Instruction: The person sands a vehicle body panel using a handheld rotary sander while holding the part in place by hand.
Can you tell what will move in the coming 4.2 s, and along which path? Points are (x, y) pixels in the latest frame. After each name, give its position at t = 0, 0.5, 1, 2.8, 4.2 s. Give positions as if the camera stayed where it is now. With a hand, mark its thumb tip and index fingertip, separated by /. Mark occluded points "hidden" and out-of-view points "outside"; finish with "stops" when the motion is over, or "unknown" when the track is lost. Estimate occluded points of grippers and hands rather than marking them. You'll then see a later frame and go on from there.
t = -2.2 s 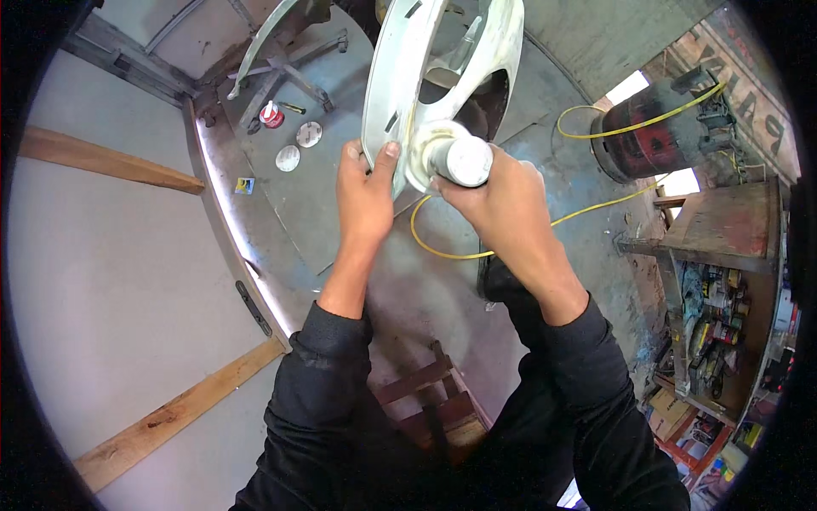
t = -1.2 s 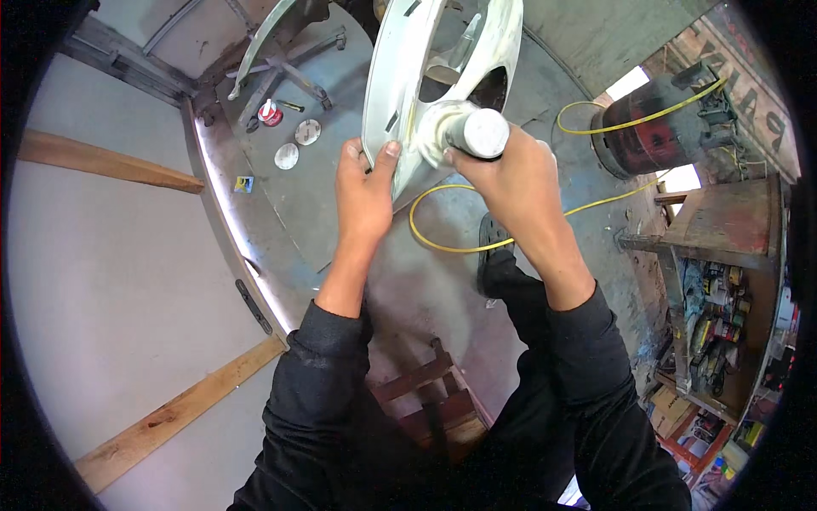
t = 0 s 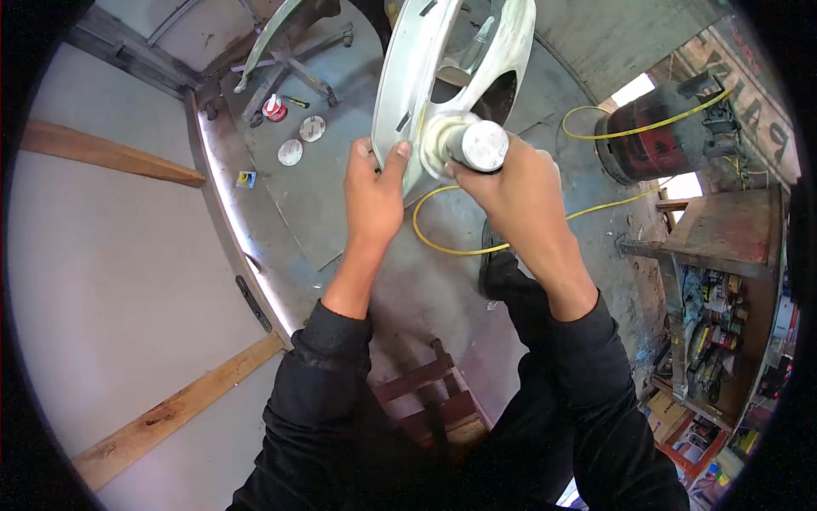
handheld rotary sander: (468, 144) (461, 150) (469, 146) (468, 155) (480, 128)
white car bumper panel: (444, 69) (439, 67) (445, 69) (429, 55) (441, 60)
left hand: (403, 143)/(390, 147) (400, 141)/(387, 145) (403, 143)/(391, 144) (404, 135)/(356, 143) (401, 151)/(384, 121)
right hand: (457, 167)/(479, 149) (454, 172)/(476, 150) (453, 168)/(482, 157) (459, 176)/(483, 162) (460, 149)/(488, 139)

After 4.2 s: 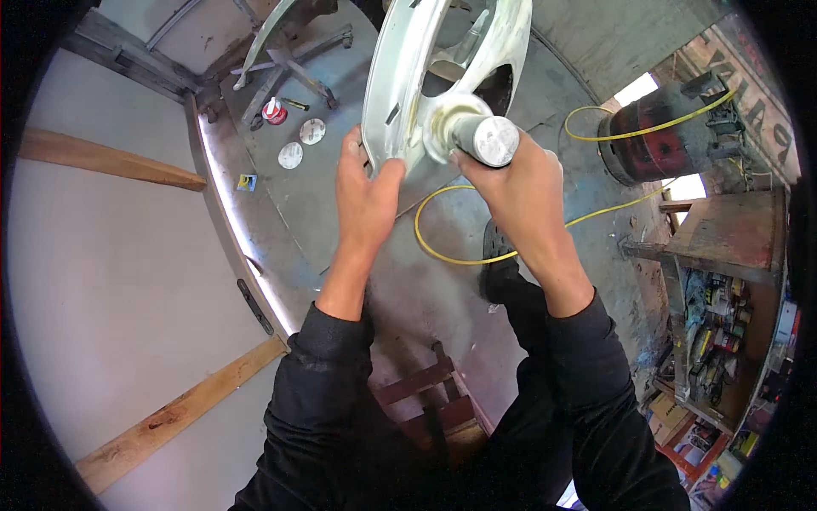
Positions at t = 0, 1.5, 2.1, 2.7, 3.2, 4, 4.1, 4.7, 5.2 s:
handheld rotary sander: (475, 134) (453, 160) (455, 161) (460, 162) (458, 158) (454, 159) (455, 162) (466, 155) (461, 155)
left hand: (395, 158)/(378, 128) (382, 161)/(378, 122) (383, 158)/(376, 115) (378, 159)/(376, 120) (392, 159)/(385, 122) (396, 159)/(382, 122) (396, 158)/(383, 122) (385, 159)/(379, 120) (392, 160)/(388, 120)
right hand: (455, 157)/(484, 145) (442, 179)/(468, 163) (442, 184)/(472, 168) (444, 184)/(472, 169) (444, 180)/(471, 164) (442, 181)/(470, 164) (439, 184)/(469, 166) (450, 176)/(478, 161) (445, 176)/(474, 161)

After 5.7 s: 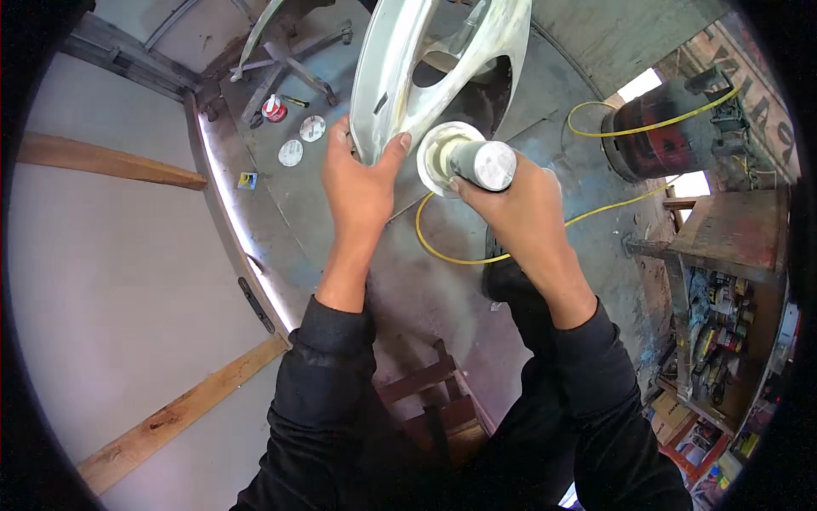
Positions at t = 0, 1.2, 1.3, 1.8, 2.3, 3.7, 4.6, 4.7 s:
handheld rotary sander: (472, 161) (449, 147) (451, 147) (448, 147) (450, 147) (449, 147) (459, 161) (459, 160)
left hand: (395, 136)/(352, 115) (422, 152)/(376, 103) (429, 157)/(376, 101) (435, 162)/(374, 107) (437, 163)/(375, 108) (437, 164)/(372, 111) (386, 144)/(353, 109) (385, 146)/(352, 105)
right hand: (456, 181)/(482, 163) (436, 169)/(467, 159) (437, 169)/(467, 158) (434, 172)/(466, 158) (436, 171)/(466, 158) (436, 172)/(465, 157) (446, 182)/(470, 165) (447, 182)/(471, 165)

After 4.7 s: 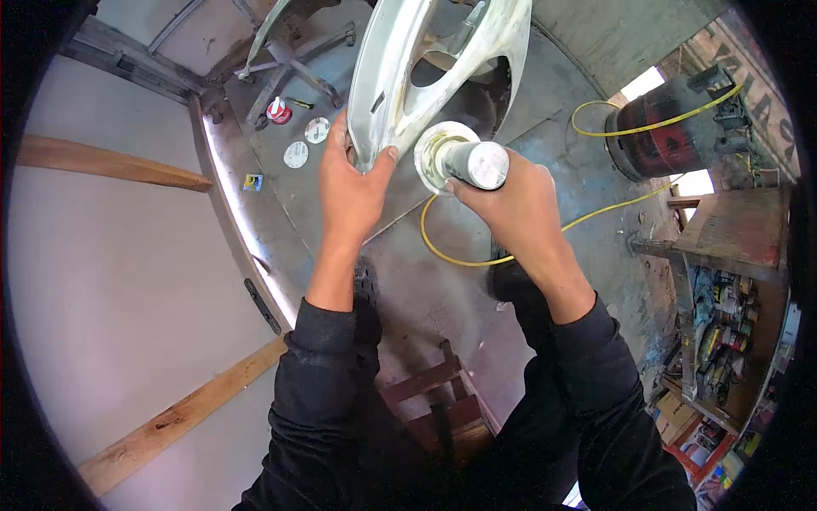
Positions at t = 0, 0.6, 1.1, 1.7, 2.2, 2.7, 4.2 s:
handheld rotary sander: (466, 161) (459, 167) (466, 163) (461, 165) (430, 173) (418, 185) (460, 159)
left hand: (393, 147)/(361, 107) (394, 130)/(344, 140) (390, 157)/(347, 100) (399, 133)/(334, 126) (376, 120)/(356, 116) (374, 122)/(354, 117) (379, 124)/(348, 131)
right hand: (454, 183)/(478, 166) (449, 191)/(473, 172) (453, 185)/(477, 167) (451, 187)/(474, 170) (430, 199)/(448, 107) (422, 211)/(430, 120) (450, 184)/(475, 151)

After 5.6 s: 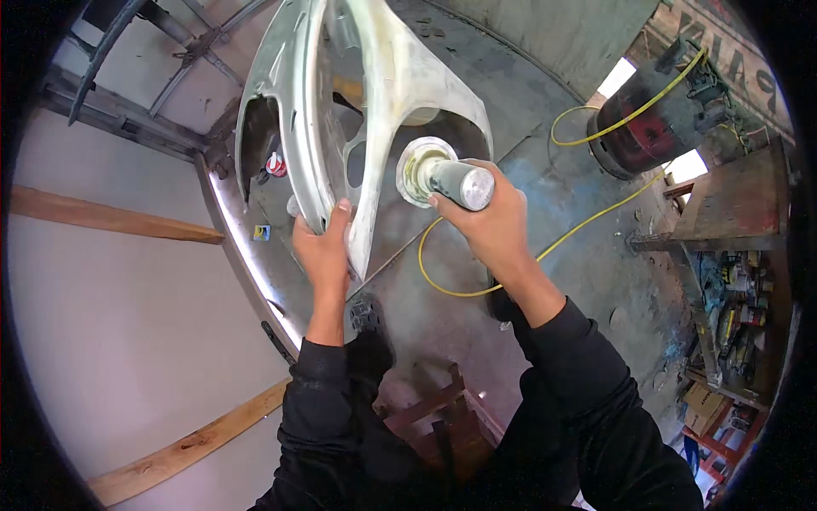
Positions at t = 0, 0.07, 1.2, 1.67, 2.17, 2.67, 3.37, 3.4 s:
handheld rotary sander: (448, 179) (450, 179) (363, 250) (360, 246) (353, 243) (351, 231) (351, 227) (355, 223)
left hand: (341, 200)/(329, 197) (336, 200)/(327, 196) (300, 202)/(341, 194) stops
right hand: (434, 198)/(458, 167) (435, 198)/(458, 167) (357, 273)/(375, 238) (352, 274)/(373, 231) (345, 265)/(363, 226) (340, 261)/(357, 223) (336, 255)/(352, 219) (338, 253)/(354, 217)

